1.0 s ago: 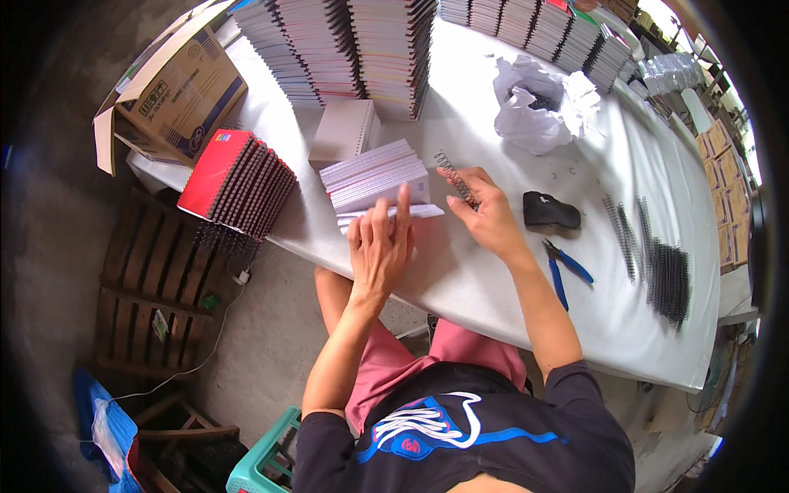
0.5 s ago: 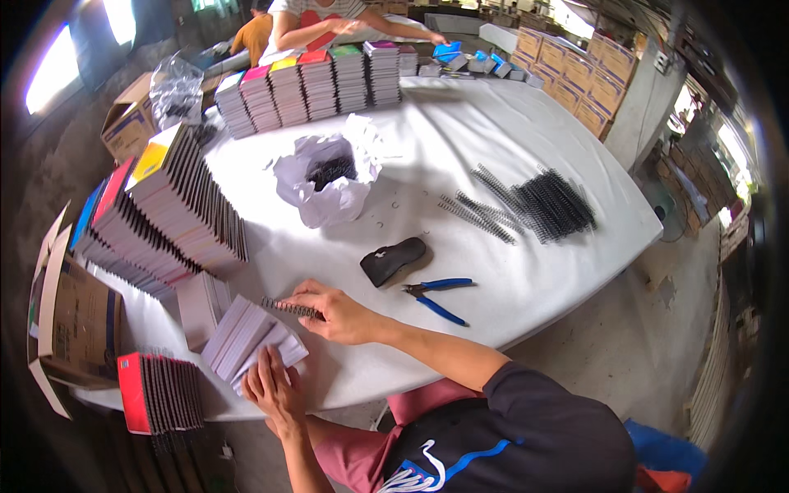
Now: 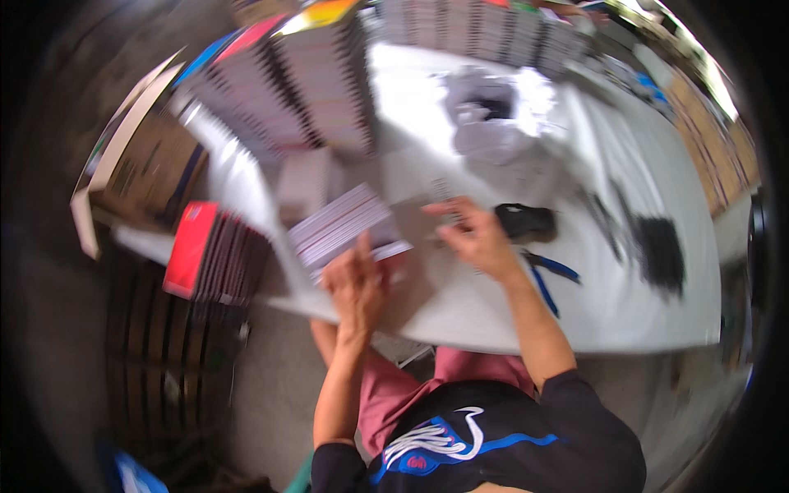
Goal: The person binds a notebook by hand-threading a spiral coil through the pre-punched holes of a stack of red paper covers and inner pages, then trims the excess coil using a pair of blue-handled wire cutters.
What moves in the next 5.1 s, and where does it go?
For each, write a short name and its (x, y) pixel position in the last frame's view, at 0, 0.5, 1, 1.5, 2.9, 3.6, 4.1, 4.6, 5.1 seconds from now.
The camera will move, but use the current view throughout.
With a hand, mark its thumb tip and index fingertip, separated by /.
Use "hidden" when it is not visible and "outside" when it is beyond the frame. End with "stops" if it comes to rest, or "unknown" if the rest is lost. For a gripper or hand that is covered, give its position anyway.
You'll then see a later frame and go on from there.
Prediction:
black spiral coil: (452, 213) (447, 232) (418, 233) (423, 234) (500, 258) (495, 272) (502, 281) (506, 299) (481, 302)
red-covered punched notebook: (370, 261) (364, 266) (364, 260) (367, 267) (419, 290) (418, 289) (420, 288) (433, 295) (431, 296)
black rubber pad: (525, 222) (525, 222) (525, 222) (525, 222) (525, 222) (525, 222) (525, 222) (517, 218) (500, 300)
left hand: (378, 267)/(360, 235) (377, 276)/(366, 242) (376, 267)/(356, 236) (375, 276)/(365, 252) (467, 282)/(429, 280) (464, 286)/(435, 281) (460, 287)/(429, 267) (466, 300)/(424, 289) (469, 301)/(425, 290)
right hand: (441, 230)/(428, 208) (433, 245)/(418, 225) (420, 250)/(399, 212) (424, 250)/(407, 217) (506, 263)/(492, 252) (480, 283)/(473, 269) (486, 281)/(470, 259) (541, 224)/(522, 213) (505, 282)/(493, 278)

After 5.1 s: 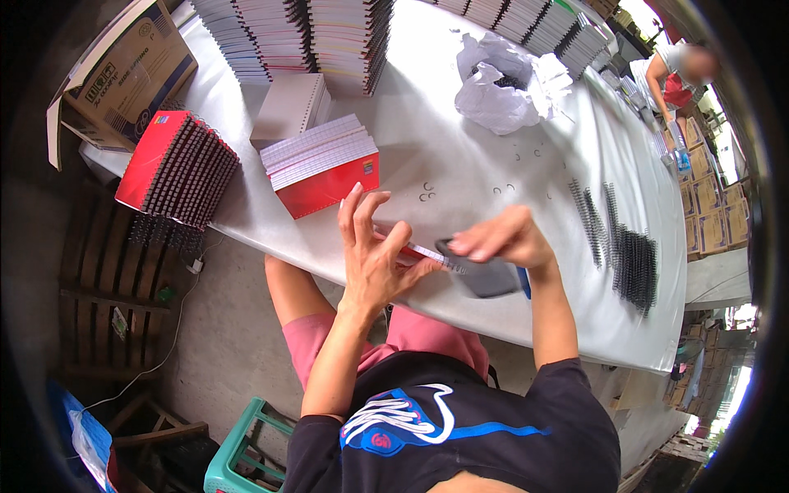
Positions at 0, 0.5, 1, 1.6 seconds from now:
black spiral coil: (459, 267) (476, 274) (447, 250) (438, 237)
black rubber pad: (481, 270) (448, 235) (472, 237) (415, 206)
left hand: (446, 263)/(401, 242) (439, 260)/(395, 232) (434, 253)/(372, 199) (432, 250)/(370, 193)
right hand: (488, 252)/(479, 244) (470, 242)/(450, 234) (464, 224)/(445, 216) (454, 202)/(430, 188)

